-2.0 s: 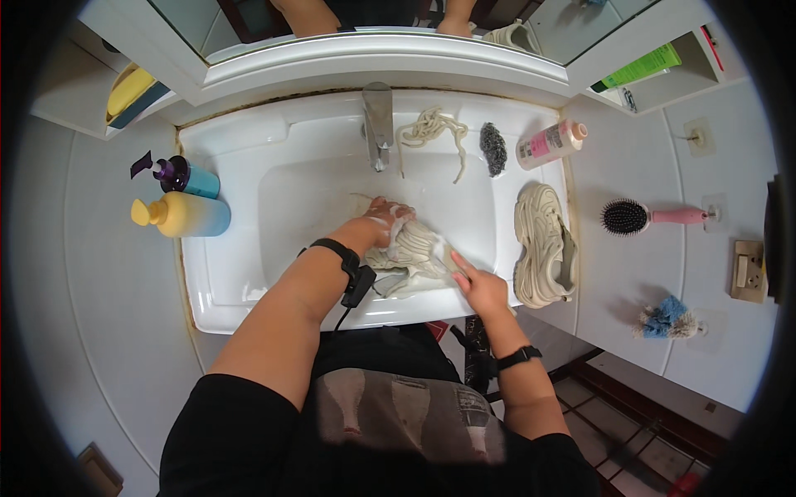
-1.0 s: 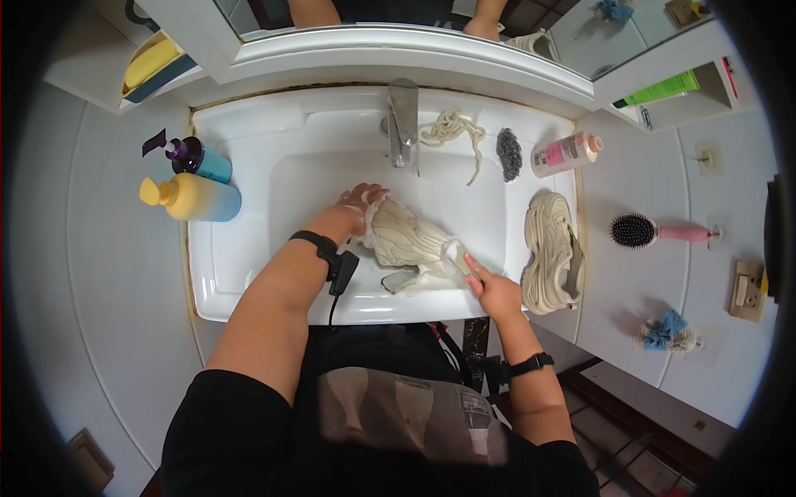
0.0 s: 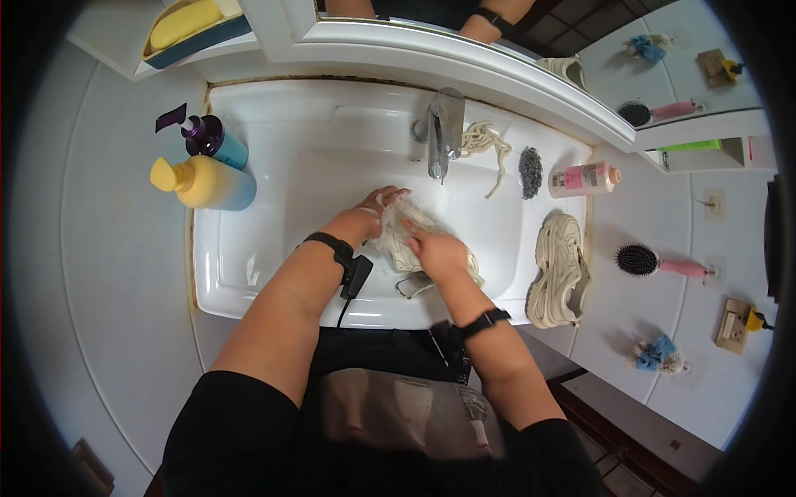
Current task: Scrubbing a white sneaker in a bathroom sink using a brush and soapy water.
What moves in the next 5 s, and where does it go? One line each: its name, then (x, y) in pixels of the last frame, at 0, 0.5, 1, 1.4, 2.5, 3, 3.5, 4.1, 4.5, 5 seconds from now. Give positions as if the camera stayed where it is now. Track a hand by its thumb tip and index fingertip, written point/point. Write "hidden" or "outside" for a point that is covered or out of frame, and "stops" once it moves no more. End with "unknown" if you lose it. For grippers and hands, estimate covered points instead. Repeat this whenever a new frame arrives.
beige long-handled scrub brush: (420, 235) (455, 261) (459, 266) (417, 232) (462, 257) (467, 257) (418, 221) (368, 244) (378, 234) (364, 220)
left hand: (380, 245)/(401, 190) (374, 244)/(381, 194) (369, 251)/(368, 238) (421, 265)/(423, 250) (418, 250)/(415, 245) (417, 248)/(415, 243) (407, 238)/(404, 239) (375, 250)/(370, 234) (408, 257)/(406, 246) (393, 230)/(387, 225)
right hand: (412, 241)/(412, 222) (451, 270)/(452, 251) (458, 278)/(460, 257) (414, 236)/(413, 217) (461, 264)/(464, 246) (470, 269)/(472, 249) (419, 235)/(418, 204) (453, 239)/(451, 230) stops

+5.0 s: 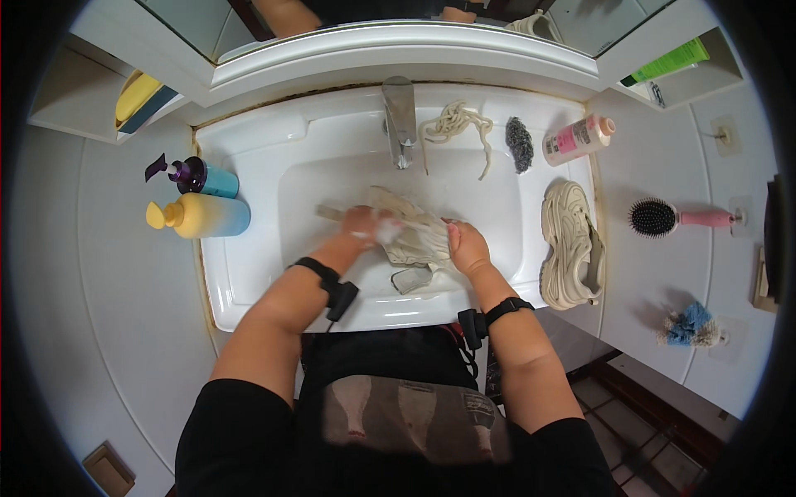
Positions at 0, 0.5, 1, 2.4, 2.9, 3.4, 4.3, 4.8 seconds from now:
wet white sneaker: (417, 237) (414, 237) (411, 235) (409, 232) (414, 234) (406, 226) (431, 221) (418, 222)
beige long-handled scrub brush: (363, 224) (351, 213) (341, 206) (355, 217) (373, 205) (470, 252) (498, 243) (461, 243)
left hand: (393, 229)/(388, 225) (374, 214)/(369, 210) (365, 196)/(364, 194) (361, 217)/(357, 214) (377, 207)/(373, 202) (447, 249)/(446, 239) (415, 214)/(418, 213) (397, 211)/(421, 203)
right hand: (451, 224)/(445, 222) (452, 225)/(444, 221) (455, 226)/(447, 222) (456, 229)/(446, 222) (453, 226)/(444, 219) (476, 226)/(475, 217) (500, 224)/(488, 225) (443, 240)/(449, 200)

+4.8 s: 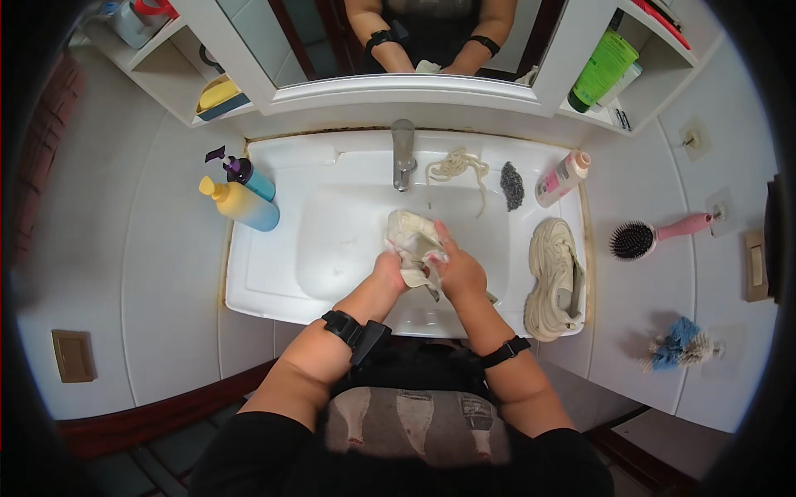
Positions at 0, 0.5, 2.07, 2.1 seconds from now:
wet white sneaker: (413, 242) (369, 249) (354, 265) (358, 265)
beige long-handled scrub brush: (445, 261) (388, 257) (410, 259) (419, 257)
left hand: (400, 235)/(421, 231) (365, 248)/(377, 242) (329, 264)/(344, 265) (331, 264)/(347, 265)
right hand: (430, 256)/(438, 223) (389, 245)/(389, 222) (404, 269)/(406, 242) (413, 270)/(413, 244)

